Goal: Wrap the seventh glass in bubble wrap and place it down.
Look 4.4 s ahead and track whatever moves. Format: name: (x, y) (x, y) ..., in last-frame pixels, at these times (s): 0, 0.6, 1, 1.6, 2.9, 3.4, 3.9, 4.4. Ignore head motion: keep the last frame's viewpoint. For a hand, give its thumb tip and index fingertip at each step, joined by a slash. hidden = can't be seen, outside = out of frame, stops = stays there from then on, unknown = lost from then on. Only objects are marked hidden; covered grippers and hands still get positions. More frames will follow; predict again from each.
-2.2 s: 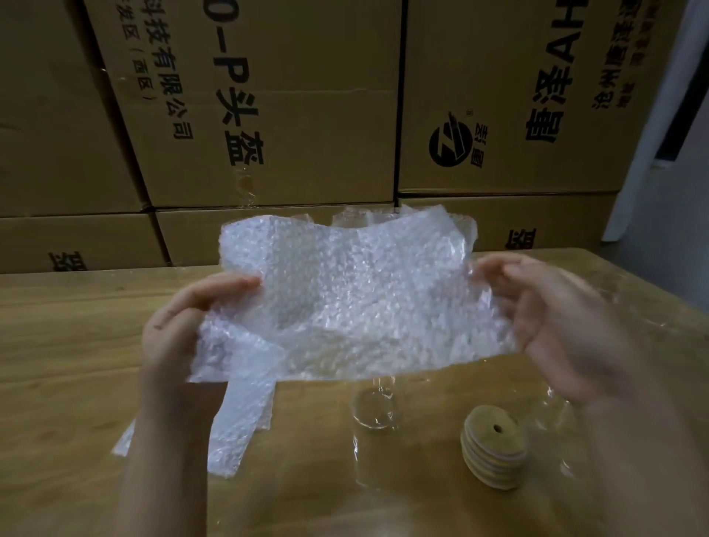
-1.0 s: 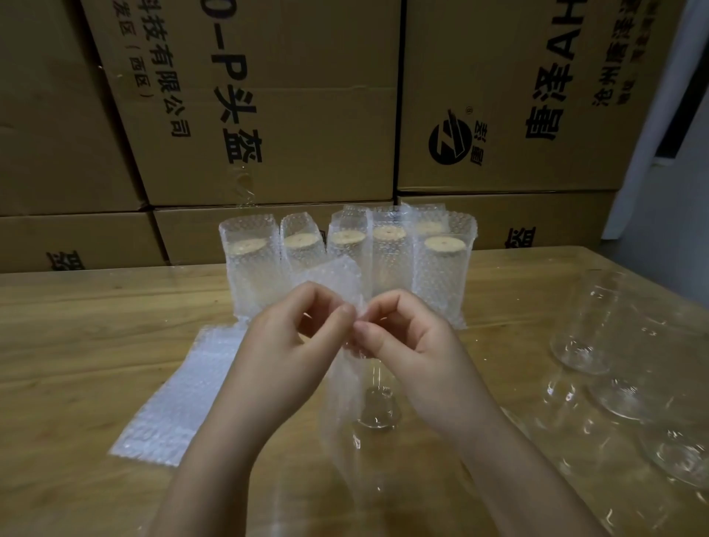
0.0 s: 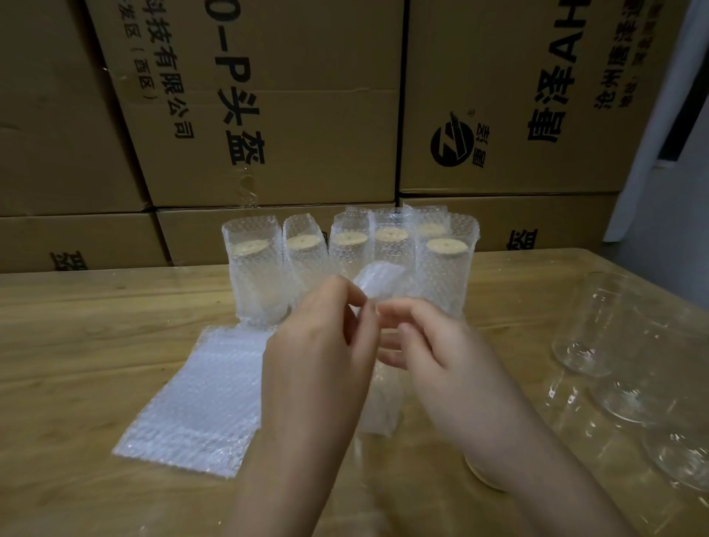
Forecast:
bubble wrap pouch: (379, 354) (389, 289) (397, 296) (411, 306) (305, 376) (311, 386) (313, 364) (307, 410)
clear glass with wooden lid: hidden hidden hidden hidden (404, 302) (394, 316) (396, 305) (381, 321)
left hand: (371, 299)/(365, 314) (406, 304)/(390, 325) unknown
right hand: (394, 319)/(363, 302) (396, 317)/(389, 271) unknown

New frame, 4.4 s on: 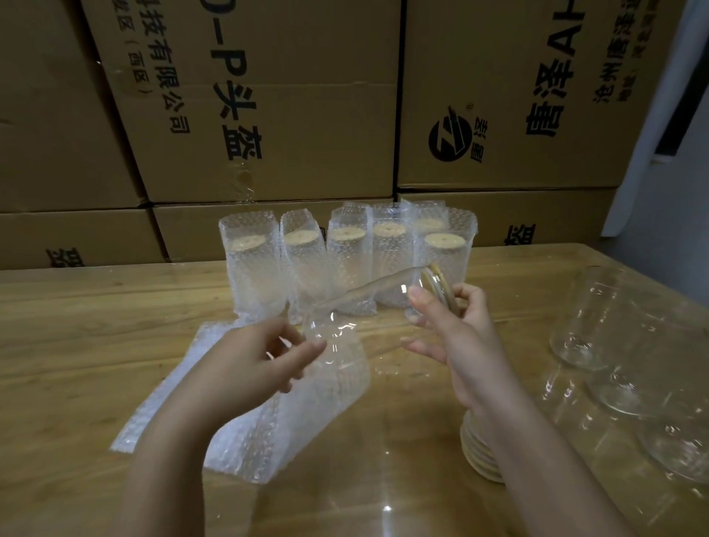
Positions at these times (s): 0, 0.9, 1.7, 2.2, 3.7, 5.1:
bubble wrap pouch: (305, 404) (331, 383) (385, 382) (385, 385) (393, 373) (404, 269)
clear glass with wooden lid: (379, 316) (375, 338) (392, 349) (386, 374) (391, 381) (403, 276)
left hand: (330, 336)/(307, 351) (322, 325)/(316, 350) (414, 357)/(371, 267) (396, 373)/(395, 311) (328, 314)/(330, 289) (410, 300)/(369, 267)
right hand: (414, 292)/(436, 283) (374, 329)/(416, 298) (367, 334)/(394, 311) (421, 311)/(390, 303) (429, 303)/(428, 306) (515, 350)/(492, 355)

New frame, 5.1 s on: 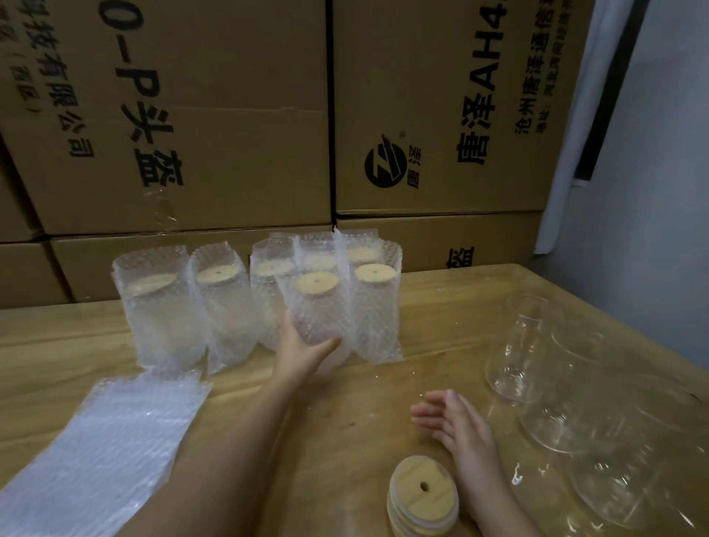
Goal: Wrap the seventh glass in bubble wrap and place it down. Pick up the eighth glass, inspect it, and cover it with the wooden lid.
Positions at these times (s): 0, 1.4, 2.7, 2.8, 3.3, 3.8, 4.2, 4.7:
bubble wrap pouch: (317, 316) (233, 362) stops
clear glass with wooden lid: (319, 321) (251, 361) stops
clear glass: (523, 349) (479, 347) (256, 384) (253, 383) (242, 394) (226, 372) (244, 409) (252, 415)
left hand: (342, 339)/(299, 304) (247, 448)/(258, 445) (194, 385)/(223, 372) (188, 384)/(218, 375) (182, 393)/(202, 369) (156, 376)/(199, 364) (174, 382)/(215, 372) (201, 390)/(213, 357)
right hand: (446, 392)/(424, 400) (485, 329)/(477, 297) (299, 368)/(316, 305) (299, 365)/(313, 313) (302, 377)/(306, 303) (280, 380)/(270, 360) (315, 350)/(271, 355) (295, 366)/(300, 319)

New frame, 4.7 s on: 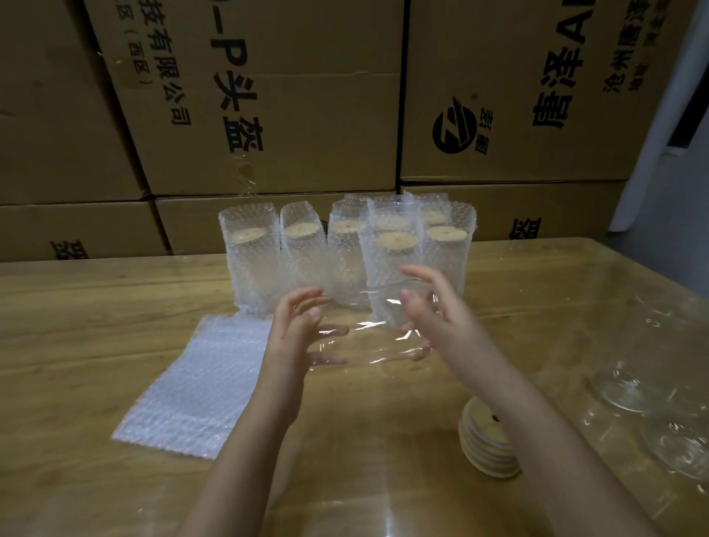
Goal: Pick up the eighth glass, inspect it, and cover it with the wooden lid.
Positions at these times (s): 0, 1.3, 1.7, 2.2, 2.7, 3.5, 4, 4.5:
clear glass: (368, 327) (377, 315) (352, 324) (361, 309) (376, 323) (344, 323) (393, 321) (388, 351)
left hand: (319, 309)/(323, 286) (423, 366)/(385, 269) (350, 298)/(336, 263) (316, 290)/(330, 262) (313, 272)/(335, 257) (385, 340)/(331, 258) unknown
right hand: (401, 292)/(397, 259) (427, 278)/(422, 250) (376, 312)/(399, 248) (358, 310)/(362, 241) (368, 310)/(392, 228) (366, 310)/(325, 328) (419, 276)/(371, 290) (399, 316)/(396, 269)

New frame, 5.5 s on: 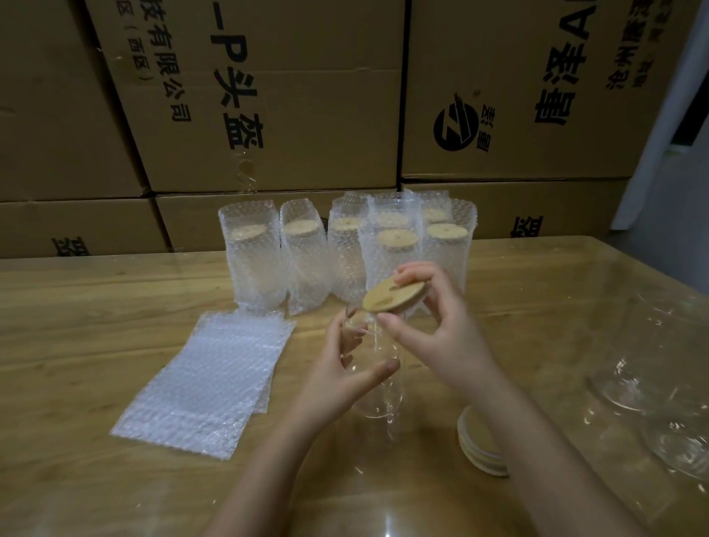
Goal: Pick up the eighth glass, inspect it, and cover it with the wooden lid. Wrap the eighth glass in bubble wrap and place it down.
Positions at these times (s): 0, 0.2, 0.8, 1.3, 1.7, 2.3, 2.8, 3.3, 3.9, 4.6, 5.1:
round wooden lid: (393, 295) (374, 308) stops
bubble wrap pouch: (204, 383) (204, 383) (193, 372) (255, 275) (311, 391) (390, 300) (339, 282) (340, 295) (336, 341) (294, 281) (303, 315)
left hand: (400, 366)/(363, 307) (383, 363)/(358, 311) (246, 364)/(248, 372) (202, 269)/(215, 263) (205, 272)/(243, 284) (300, 318)/(297, 320) (240, 289)/(239, 290) (356, 308)/(350, 322) (365, 307)/(355, 322) (398, 310)/(392, 310) unknown
right hand: (376, 321)/(388, 283) (364, 334)/(368, 309) (380, 316)/(364, 310) (376, 306)/(399, 228) (377, 391)/(335, 282) (459, 269)/(448, 262) (473, 256)/(453, 274) (390, 293)/(393, 243) (378, 305)/(377, 252) (376, 315)/(350, 315) unknown

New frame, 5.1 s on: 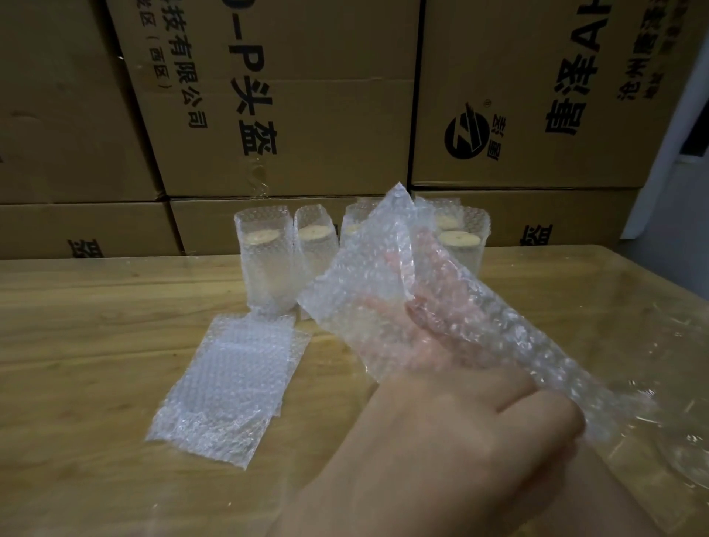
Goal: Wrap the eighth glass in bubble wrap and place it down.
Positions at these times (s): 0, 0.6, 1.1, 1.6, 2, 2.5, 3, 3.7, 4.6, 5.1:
clear glass: (391, 374) (391, 374) (426, 315) (417, 275) (389, 316) (380, 374) (364, 378) (344, 375) (380, 371) (384, 359)
round wooden lid: (390, 317) (390, 317) (450, 270) (510, 232) (420, 273) (388, 321) (363, 328) (330, 335) (382, 316) (382, 312)
bubble wrap pouch: (336, 316) (339, 349) (347, 344) (345, 360) (353, 361) (378, 379) (365, 380) (353, 364) (378, 371) (391, 356)

